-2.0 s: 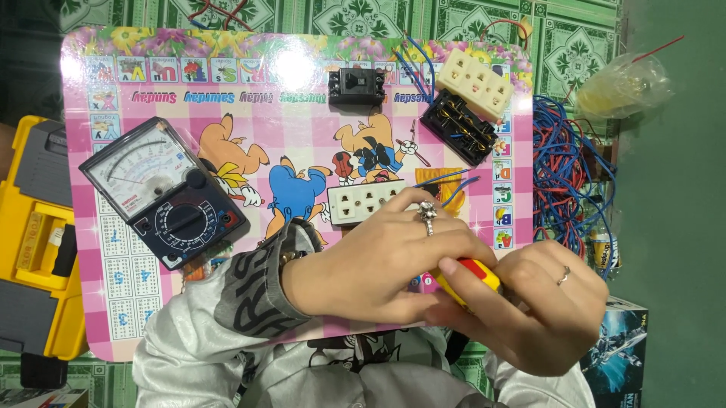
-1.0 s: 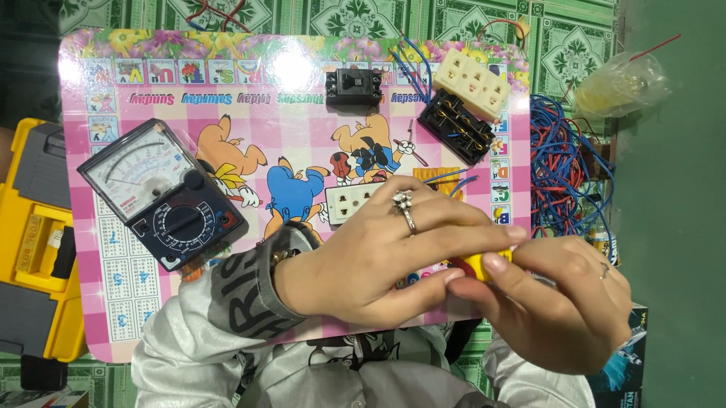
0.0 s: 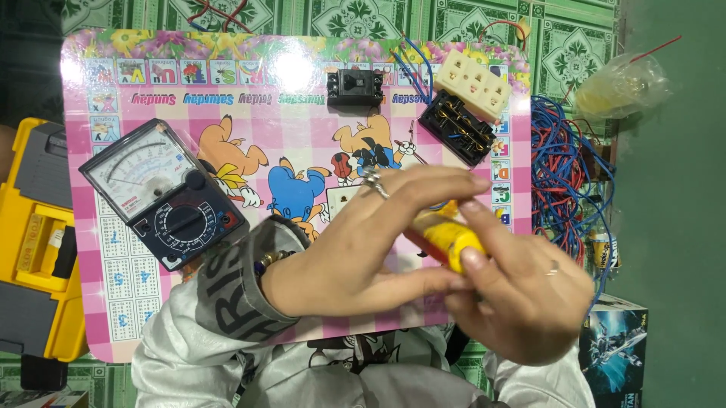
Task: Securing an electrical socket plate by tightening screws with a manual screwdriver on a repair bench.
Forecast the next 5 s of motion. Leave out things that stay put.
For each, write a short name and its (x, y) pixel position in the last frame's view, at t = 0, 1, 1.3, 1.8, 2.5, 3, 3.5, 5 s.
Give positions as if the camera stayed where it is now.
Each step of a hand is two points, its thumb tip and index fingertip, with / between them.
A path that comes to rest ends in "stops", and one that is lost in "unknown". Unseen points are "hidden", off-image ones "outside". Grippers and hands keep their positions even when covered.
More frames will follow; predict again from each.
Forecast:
yellow and red screwdriver: (445, 238) (458, 283) (449, 288) (463, 254) (460, 236) (447, 266) (445, 208) (452, 205)
white socket with black base: (340, 201) (340, 201) (340, 201) (340, 201) (340, 201) (340, 201) (369, 211) (364, 206)
left hand: (463, 280)/(473, 189) (458, 304)/(497, 253) (453, 305)/(496, 249) (454, 272)/(490, 208) (451, 262)/(471, 209) (464, 265)/(452, 238) (387, 208)/(377, 165) (352, 230)/(348, 190)
right hand: (459, 280)/(465, 248) (470, 316)/(453, 295) (421, 309)/(449, 290) (461, 283)/(471, 275) (476, 264)/(495, 236) (412, 296)/(466, 271) (410, 212)/(465, 201) (444, 185)/(492, 193)

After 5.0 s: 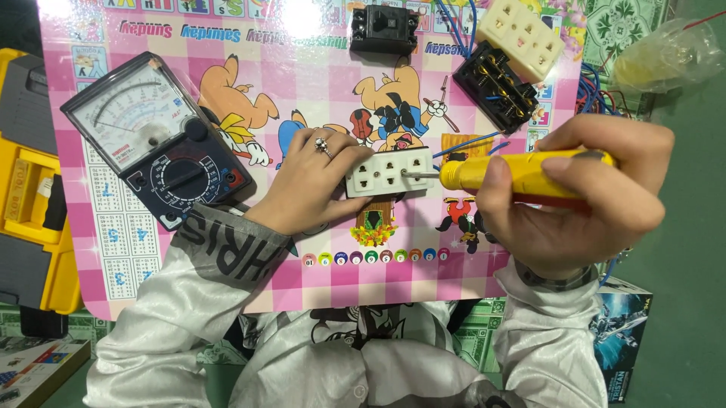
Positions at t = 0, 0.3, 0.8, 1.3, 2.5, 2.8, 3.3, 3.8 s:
yellow and red screwdriver: (510, 178) (519, 192) (498, 200) (499, 207) (498, 190) (542, 171) (580, 184) (587, 189)
white socket with black base: (388, 172) (387, 173) (387, 174) (387, 172) (387, 173) (387, 175) (394, 173) (418, 171)
left hand: (369, 198)/(368, 153) (371, 197)/(368, 155) (371, 196)/(367, 155) (371, 196)/(369, 155) (371, 198)/(367, 155) (373, 198)/(369, 155) (404, 185)/(398, 176) (386, 169)/(393, 178)
right hand: (502, 153)/(569, 167) (528, 172)/(609, 199) (479, 215)/(529, 215) (485, 211)/(583, 213) (489, 177)/(587, 170) (564, 145)/(637, 124) (604, 156)/(644, 157) (598, 158)/(680, 152)

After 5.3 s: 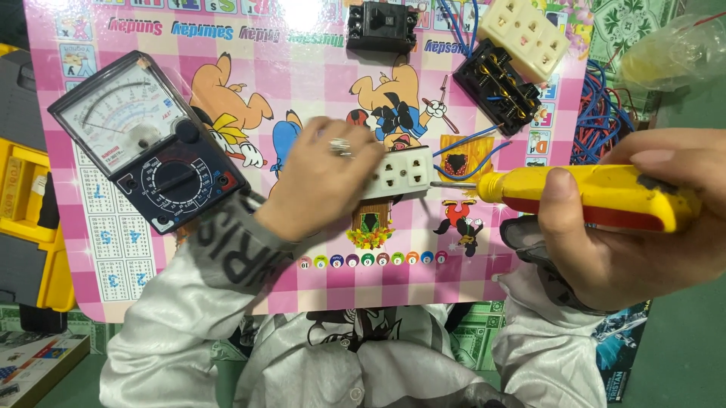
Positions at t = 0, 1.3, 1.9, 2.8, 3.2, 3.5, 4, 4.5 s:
yellow and red screwdriver: (567, 194) (435, 222) (471, 192) (476, 208) (454, 216) (470, 200) (465, 218) (480, 220)
left hand: (373, 157)/(376, 152) (376, 200)/(372, 157) stops
right hand: (562, 164)/(653, 158) (430, 242)/(454, 256) (464, 204)/(543, 211) (452, 222)/(495, 223) (408, 249)/(463, 214) (451, 213)/(536, 199) (473, 231)/(512, 216) (454, 255)/(515, 203)

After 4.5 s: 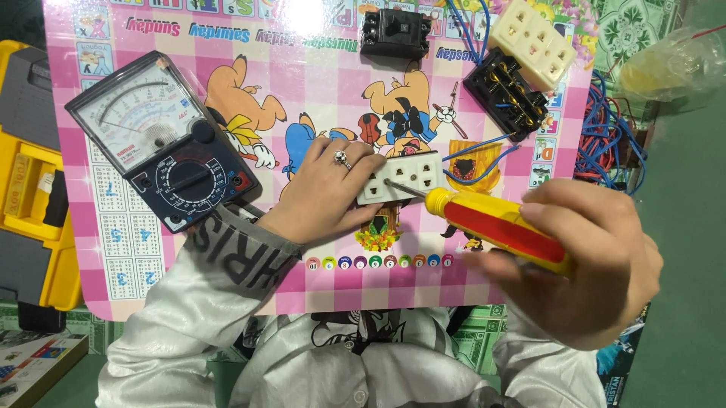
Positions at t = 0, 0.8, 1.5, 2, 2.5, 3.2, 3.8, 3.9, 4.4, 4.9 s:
yellow and red screwdriver: (490, 226) (487, 238) (487, 236) (475, 244) (480, 234) (482, 241) (484, 237) (483, 241) (483, 231) (488, 243)
right hand: (465, 260)/(525, 210) (495, 262)/(521, 258) (497, 259)/(518, 261) (478, 279)/(512, 262) (483, 268)/(517, 242) (475, 272)/(514, 246) (514, 269)/(522, 281) (472, 272)/(511, 254) (481, 271)/(522, 229) (488, 274)/(523, 246)

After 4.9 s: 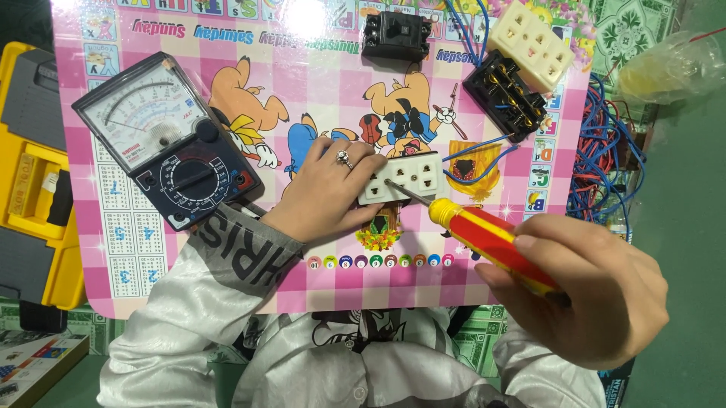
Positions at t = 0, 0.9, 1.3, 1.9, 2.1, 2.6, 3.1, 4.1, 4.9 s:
yellow and red screwdriver: (488, 240) (471, 239) (468, 244) (467, 245) (467, 247) (463, 250) (457, 256) (471, 233) (461, 251)
right hand: (487, 271)/(522, 244) (483, 261)/(495, 254) (465, 272)/(481, 262) (464, 277)/(479, 267) (465, 278)/(476, 268) (454, 286)/(472, 274) (444, 284)/(465, 286) (471, 263)/(487, 248) (456, 280)/(474, 274)

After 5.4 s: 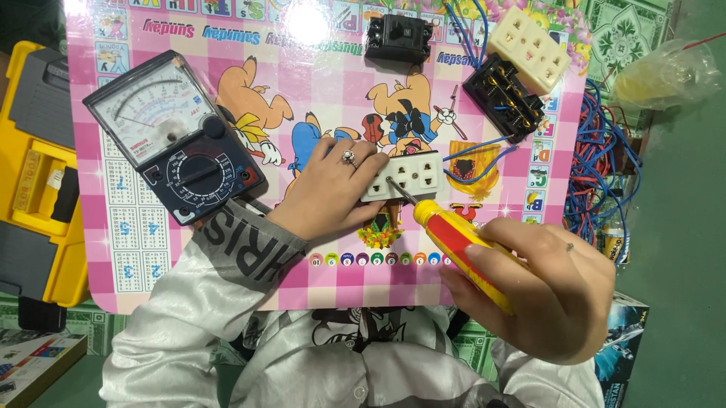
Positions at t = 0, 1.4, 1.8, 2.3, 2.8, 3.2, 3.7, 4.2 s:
yellow and red screwdriver: (458, 244) (452, 252) (451, 252) (445, 254) (440, 257) (433, 260) (429, 264) (423, 265)
right hand: (443, 277)/(470, 248) (435, 276)/(460, 270) (434, 278)/(455, 272) (425, 285)/(444, 275) (422, 287)/(449, 266) (416, 292)/(462, 306) (409, 292)/(449, 302) (403, 301)/(427, 286)

